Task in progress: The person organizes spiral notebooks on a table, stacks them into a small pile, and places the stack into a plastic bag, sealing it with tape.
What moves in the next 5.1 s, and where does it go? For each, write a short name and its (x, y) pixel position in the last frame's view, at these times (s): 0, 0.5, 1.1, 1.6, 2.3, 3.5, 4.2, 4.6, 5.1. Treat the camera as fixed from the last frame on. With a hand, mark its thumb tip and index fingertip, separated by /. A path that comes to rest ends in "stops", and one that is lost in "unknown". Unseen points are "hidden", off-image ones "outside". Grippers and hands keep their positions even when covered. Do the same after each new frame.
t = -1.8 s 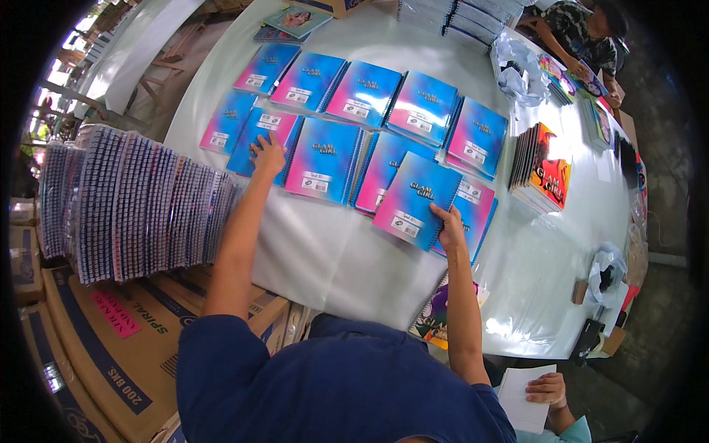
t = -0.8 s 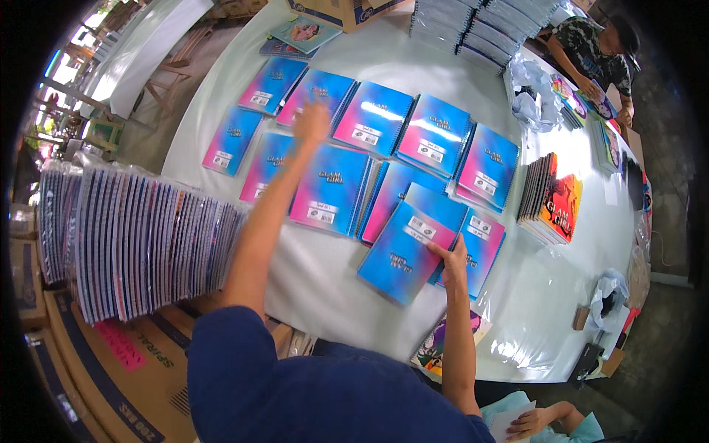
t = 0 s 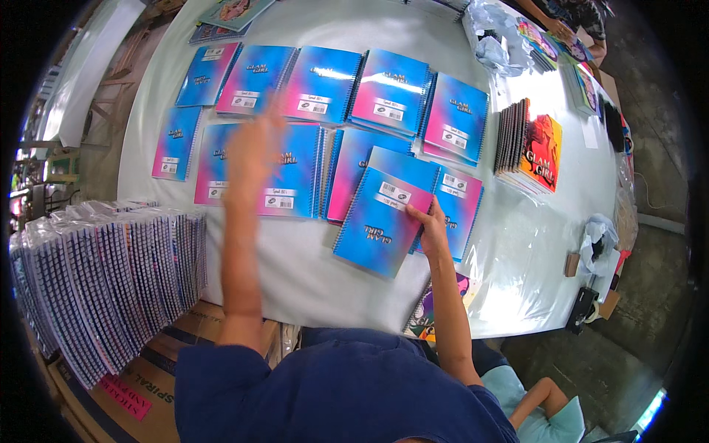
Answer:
stack of blue-pink spiral notebooks: (387, 212) (387, 208) (390, 209) (386, 210) (395, 213) (407, 210) (399, 230) (399, 226) (405, 228)
blue-pink spiral notebook: (269, 122) (391, 218) (393, 213) hidden hidden hidden hidden hidden hidden
blue-pink spiral notebook: (256, 80) (256, 80) (312, 77) (389, 213) (399, 213) hidden hidden hidden hidden
blue-pink spiral notebook: (322, 84) (322, 84) (322, 84) (322, 84) (344, 83) hidden hidden hidden hidden
blue-pink spiral notebook: (390, 91) (390, 91) (390, 91) (390, 91) (390, 91) (389, 224) (400, 233) (401, 225) hidden
blue-pink spiral notebook: (288, 171) (288, 171) (288, 171) (288, 171) (288, 171) (288, 171) (275, 170) (347, 181) (411, 235)
left hand: (281, 123)/(279, 114) (306, 131)/(294, 109) (289, 104)/(312, 77) (342, 123)/(349, 98) (343, 117)/(347, 81) (358, 193)/(400, 201) (315, 174)/(287, 149) (359, 199)/(352, 161) (362, 185)/(345, 148)
right hand: (414, 200)/(414, 190) (412, 207)/(419, 195) (423, 197)/(421, 192) (413, 206)/(416, 194) (428, 200)/(424, 194) (462, 200)/(425, 196) (420, 237)/(424, 216) (428, 221)/(427, 206) (430, 231)/(434, 213)

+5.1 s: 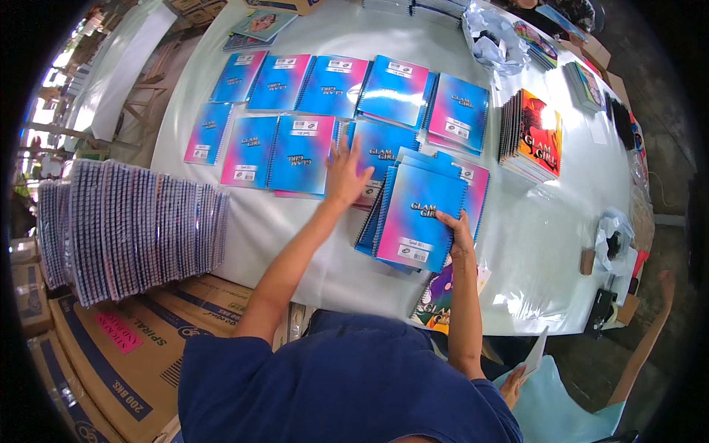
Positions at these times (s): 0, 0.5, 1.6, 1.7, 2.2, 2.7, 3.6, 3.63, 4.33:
stack of blue-pink spiral notebooks: (415, 213) (459, 229) (459, 231) (457, 230) (453, 228) (505, 273) (496, 292) (496, 292) (471, 281)
blue-pink spiral notebook: (420, 218) (467, 231) hidden hidden hidden hidden hidden hidden hidden
blue-pink spiral notebook: (382, 158) (379, 166) (440, 205) (436, 203) (457, 224) (514, 273) hidden hidden hidden
left hand: (376, 171)/(361, 137) (411, 184)/(399, 150) (447, 237)/(464, 205) (451, 227)/(463, 194) (420, 217)/(444, 242) (408, 288)/(419, 261) (486, 306)/(506, 284) (483, 302)/(504, 282) (460, 296)/(462, 243)
right hand: (438, 213)/(443, 201) (483, 230)/(482, 224) (485, 222)/(479, 214) (484, 221)/(478, 214) (483, 223)/(475, 215) (528, 280)/(520, 269) (525, 290)/(514, 278) (524, 290)/(514, 278) (474, 304)/(495, 269)

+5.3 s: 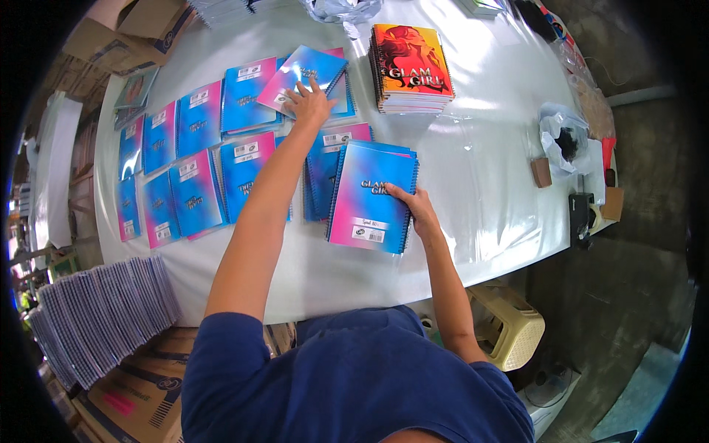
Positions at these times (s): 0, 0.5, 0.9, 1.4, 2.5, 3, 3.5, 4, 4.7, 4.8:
stack of blue-pink spiral notebooks: (373, 196) (373, 204) (382, 203) (362, 218) (366, 277) (366, 278) (366, 277) (366, 276) (354, 274) (355, 275)
blue-pink spiral notebook: (302, 81) (358, 170) (354, 202) (365, 247) hidden hidden hidden hidden hidden hidden
left hand: (334, 101)/(314, 73) (308, 183)/(339, 185) (311, 224)/(332, 237) (341, 245)/(315, 191) (344, 301)/(325, 243) (307, 275)/(331, 245) (315, 291)/(329, 246) (315, 302)/(328, 241) (322, 292)/(306, 248) (324, 293)/(308, 251)
right hand: (388, 187)/(393, 185) (413, 177)/(394, 182) (417, 182)/(395, 186) (383, 247)/(391, 199) (384, 275)/(386, 241) (386, 273)/(388, 238) (385, 272)/(388, 237) (382, 268)/(386, 235) (375, 287)/(377, 241) (374, 284)/(377, 242)

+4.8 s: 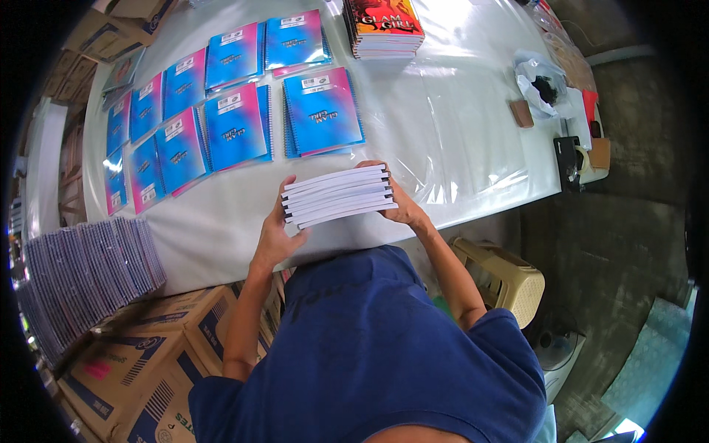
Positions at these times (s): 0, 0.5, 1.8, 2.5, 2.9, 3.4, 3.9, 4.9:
stack of blue-pink spiral notebooks: (338, 195) (337, 202) (544, 176) (479, 120) (468, 124) (464, 123) (482, 123) (482, 123)
clear plastic bag: (440, 140) (440, 140) (440, 140) (440, 140) (440, 140) (440, 140) (440, 140) (458, 133)
left hand: (308, 224)/(289, 178) (297, 224)/(293, 186) (488, 181)/(492, 156) (447, 116)/(428, 106) (433, 122)/(420, 111) (428, 121)/(414, 102) (442, 112)/(456, 87) (486, 97)/(488, 98)
right hand: (361, 215)/(360, 168) (365, 207)/(362, 177) (555, 191)/(539, 183) (483, 114)/(469, 116) (472, 120)/(462, 123) (466, 132)/(475, 121) (505, 147)/(509, 145) (511, 171)/(506, 148)

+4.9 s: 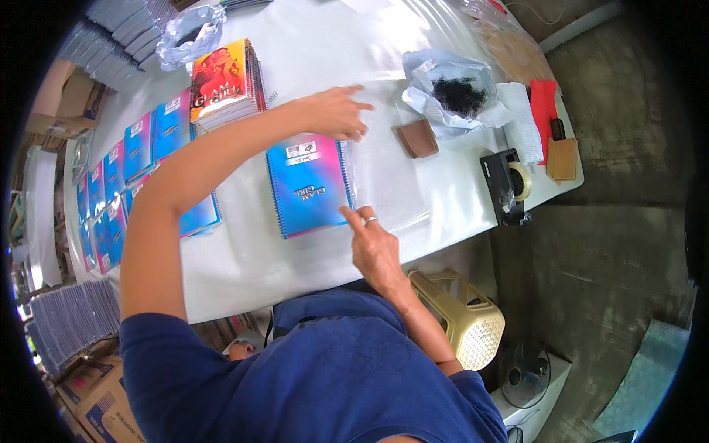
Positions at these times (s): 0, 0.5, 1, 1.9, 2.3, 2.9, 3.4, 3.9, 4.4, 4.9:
clear plastic bag: (338, 183) (318, 190) (305, 199) (288, 196) (287, 216) (296, 208) (306, 203) (302, 197) stops
left hand: (342, 140)/(349, 139) (306, 189)/(266, 166) (308, 189)/(270, 167) (313, 189)/(278, 168) (264, 245)/(234, 231) (288, 254)/(281, 219) (304, 199)/(272, 175) (295, 180)/(263, 162) (300, 175)/(268, 157) (279, 177)/(247, 160)
right hand: (363, 235)/(345, 210) (315, 257)/(299, 240) (355, 224)/(344, 215) (324, 196)/(314, 178) (325, 197)/(315, 179) (308, 199)/(312, 187) (304, 193)/(311, 189) (307, 195)/(315, 193) stops

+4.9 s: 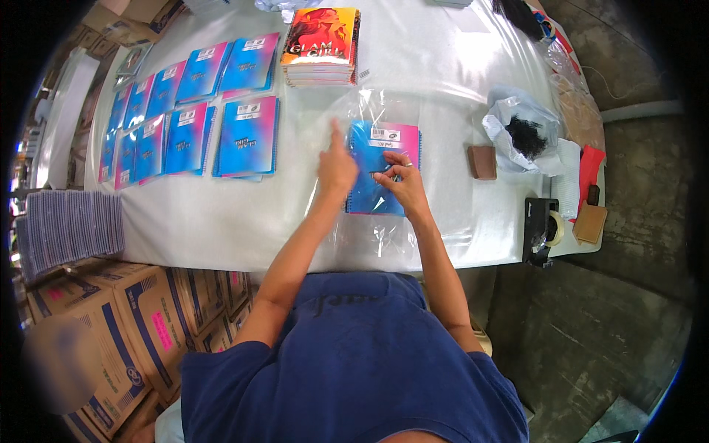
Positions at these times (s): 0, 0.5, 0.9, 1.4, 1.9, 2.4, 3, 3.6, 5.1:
clear plastic bag: (384, 175) (385, 175) (383, 174) (384, 173) (382, 174) (383, 176) (369, 176) (367, 174) (383, 177)
left hand: (350, 150)/(322, 123) (383, 155)/(399, 155) (379, 157)/(398, 157) (377, 149)/(393, 148) (385, 150)/(397, 149) (380, 146)/(421, 126) (360, 140)/(409, 106) (357, 140)/(404, 102) (388, 151)/(418, 127)
right hand: (374, 177)/(379, 180) (375, 179)/(380, 180) (390, 186)/(395, 177) (400, 187)/(393, 173) (400, 191)/(386, 173) (399, 192)/(387, 174) (520, 260)/(520, 256) (552, 260)/(547, 258) (389, 164)/(399, 165)

